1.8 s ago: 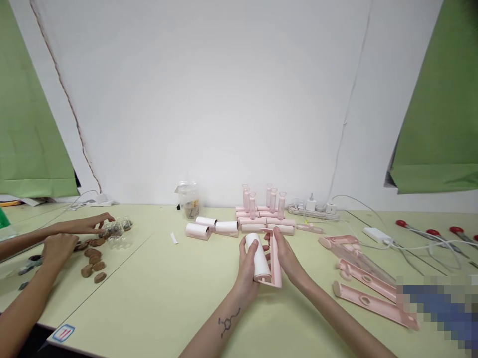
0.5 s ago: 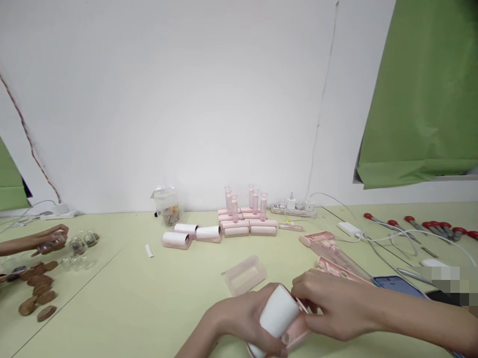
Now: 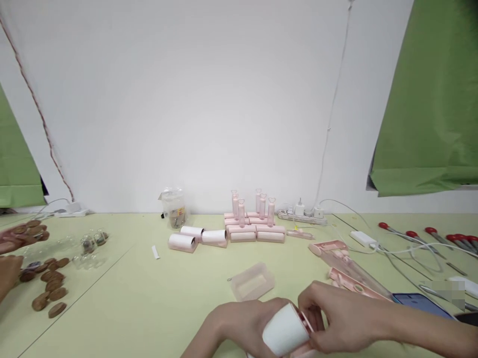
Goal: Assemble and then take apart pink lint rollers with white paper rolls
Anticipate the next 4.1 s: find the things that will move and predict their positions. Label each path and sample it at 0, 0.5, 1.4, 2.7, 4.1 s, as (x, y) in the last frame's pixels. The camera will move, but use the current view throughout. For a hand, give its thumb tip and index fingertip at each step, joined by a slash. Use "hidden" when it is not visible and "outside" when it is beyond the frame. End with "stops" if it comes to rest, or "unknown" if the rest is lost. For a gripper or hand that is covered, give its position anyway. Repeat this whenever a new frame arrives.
white paper roll: (285, 330) (268, 285) (280, 302) (280, 314) (280, 315)
pink roller frame: (306, 336) (285, 288) (274, 286) (279, 297) (279, 300)
translucent roller cover: (252, 282) (252, 282) (284, 318) (281, 325) (282, 329)
left hand: outside/(302, 324) (287, 311)/(282, 272) (270, 326)/(257, 277) (269, 328)/(263, 292) (268, 332)/(261, 290)
right hand: (319, 333)/(320, 332) (291, 299)/(283, 289) (268, 290)/(265, 286) unknown

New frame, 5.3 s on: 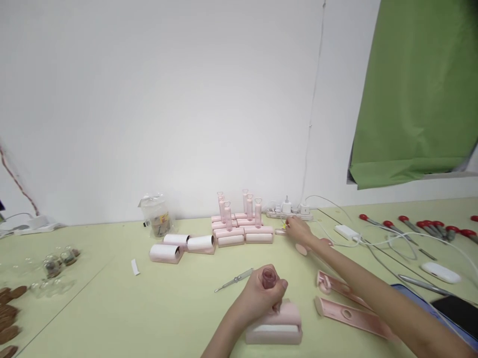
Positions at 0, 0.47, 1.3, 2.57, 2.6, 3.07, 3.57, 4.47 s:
clear pink handle tube: (269, 283) (270, 287) (269, 284) (270, 285) (270, 286) (268, 293) (270, 298) (275, 297)
pink heart-topped handle insert: hidden (282, 232) (269, 262) (268, 262) (267, 262) (266, 260) (266, 262) (270, 264)
left hand: (291, 280)/(276, 287) (290, 284)/(275, 290) (287, 284)/(275, 294) (279, 295)/(276, 297) (279, 295)/(277, 296) (286, 293)/(278, 308) (236, 261)/(276, 287) (270, 265)/(274, 291)
right hand: (283, 227)/(284, 223) (283, 225)/(284, 222) (267, 266)/(264, 270) (254, 261)/(246, 284) (254, 262)/(246, 284) (250, 264)/(240, 276) (253, 274)/(237, 266) (260, 286)/(244, 280)

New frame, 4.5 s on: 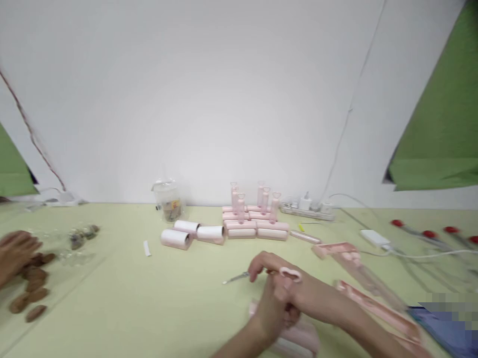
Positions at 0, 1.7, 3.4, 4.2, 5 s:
white paper roll: (290, 347) hidden hidden (245, 246) (245, 246)
pink roller frame: (297, 334) (282, 332) (243, 234) stops
translucent roller cover: (287, 353) hidden hidden (245, 252) (245, 252)
clear pink handle tube: (290, 306) hidden (243, 219) stops
pink heart-topped handle insert: (291, 274) (288, 280) (244, 204) stops
white paper roll: (211, 232) (211, 232) hidden (276, 283) (285, 283)
translucent roller cover: (211, 240) (211, 240) hidden (276, 278) (252, 274)
left hand: (288, 273)/(288, 298) (281, 279)/(285, 284) (187, 257)/(186, 246) (288, 278)/(267, 249) (245, 270)/(232, 241)
right hand: (273, 291)/(254, 282) (263, 283)/(259, 290) unknown

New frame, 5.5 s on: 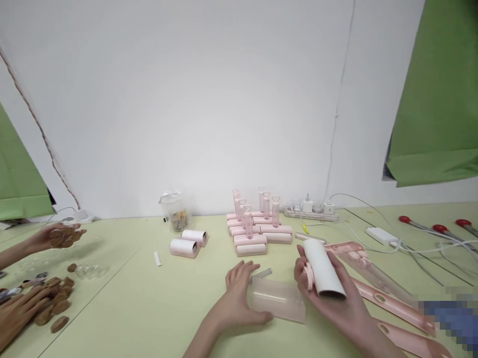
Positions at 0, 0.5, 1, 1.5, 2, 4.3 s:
white paper roll: (323, 267) (304, 294) (303, 294) (295, 326) (256, 278) hidden
round pink end cap: (308, 276) (284, 296) (274, 284) (270, 282) (238, 258) hidden
round pink end cap: hidden hidden (290, 301) (287, 349) (284, 315) hidden
pink roller frame: (407, 342) (407, 342) (407, 342) (407, 342) (407, 342) (271, 309)
left hand: (269, 317)/(263, 272) (297, 324)/(294, 291) (273, 289)/(275, 265) (265, 278)/(276, 269) (246, 264)/(248, 246) unknown
right hand: (320, 256)/(301, 248) (295, 305)/(303, 269) (296, 286)/(292, 271) (276, 289)/(261, 305) (286, 279)/(267, 286) (272, 284)/(262, 294)

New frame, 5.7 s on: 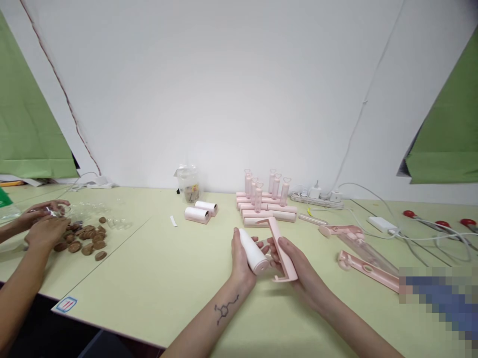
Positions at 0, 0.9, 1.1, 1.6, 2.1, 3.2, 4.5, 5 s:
white paper roll: (252, 251) (263, 254) (263, 261) (280, 293) (273, 297) (289, 246) (290, 281) (290, 281)
translucent roller cover: hidden hidden hidden (278, 253) (278, 253) (282, 265) (290, 287) (290, 287)
pink roller frame: (282, 250) (280, 257) (279, 267) (298, 306) (290, 312) (291, 233) (290, 268) (290, 268)
clear pink handle tube: (311, 220) (311, 220) (311, 220) (311, 220) (311, 220) (311, 220) (304, 219) (311, 197)
left hand: (237, 227)/(253, 238) (277, 239)/(262, 225) (285, 251)/(266, 225) (311, 325)/(309, 283) (302, 329)/(311, 291) (275, 276)/(267, 233) unknown
right hand: (279, 238)/(272, 247) (280, 247)/(278, 254) (289, 250)/(282, 258) (315, 295)/(309, 287) (310, 298)/(302, 301) (299, 235)/(285, 229) (298, 214)/(299, 209) (307, 197)/(310, 194)

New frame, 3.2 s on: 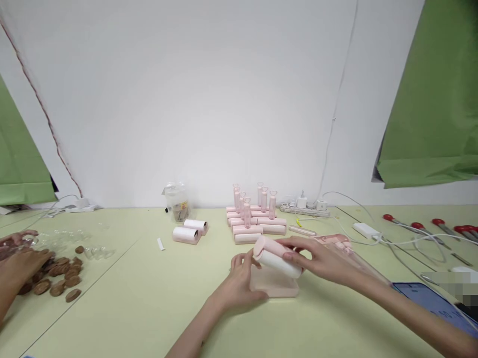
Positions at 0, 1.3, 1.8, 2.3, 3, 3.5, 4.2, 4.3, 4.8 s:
white paper roll: (279, 264) (284, 303) (284, 303) (284, 303) (287, 301) (289, 303) (290, 303) (286, 302) (286, 300)
translucent roller cover: (275, 285) (285, 310) (285, 310) (285, 310) (287, 308) (288, 309) (289, 310) (289, 310) (286, 307)
pink roller frame: (280, 250) (283, 288) stops
clear pink handle tube: (302, 231) (294, 230) (297, 209) (285, 260) (286, 266) stops
right hand: (286, 252)/(274, 245) (288, 225)/(289, 220) (293, 209)/(295, 206) (284, 247)/(285, 241) (287, 261)/(286, 253) (289, 261)/(287, 253) (284, 264)/(290, 260) (283, 266)/(288, 262) (327, 233)/(322, 237)

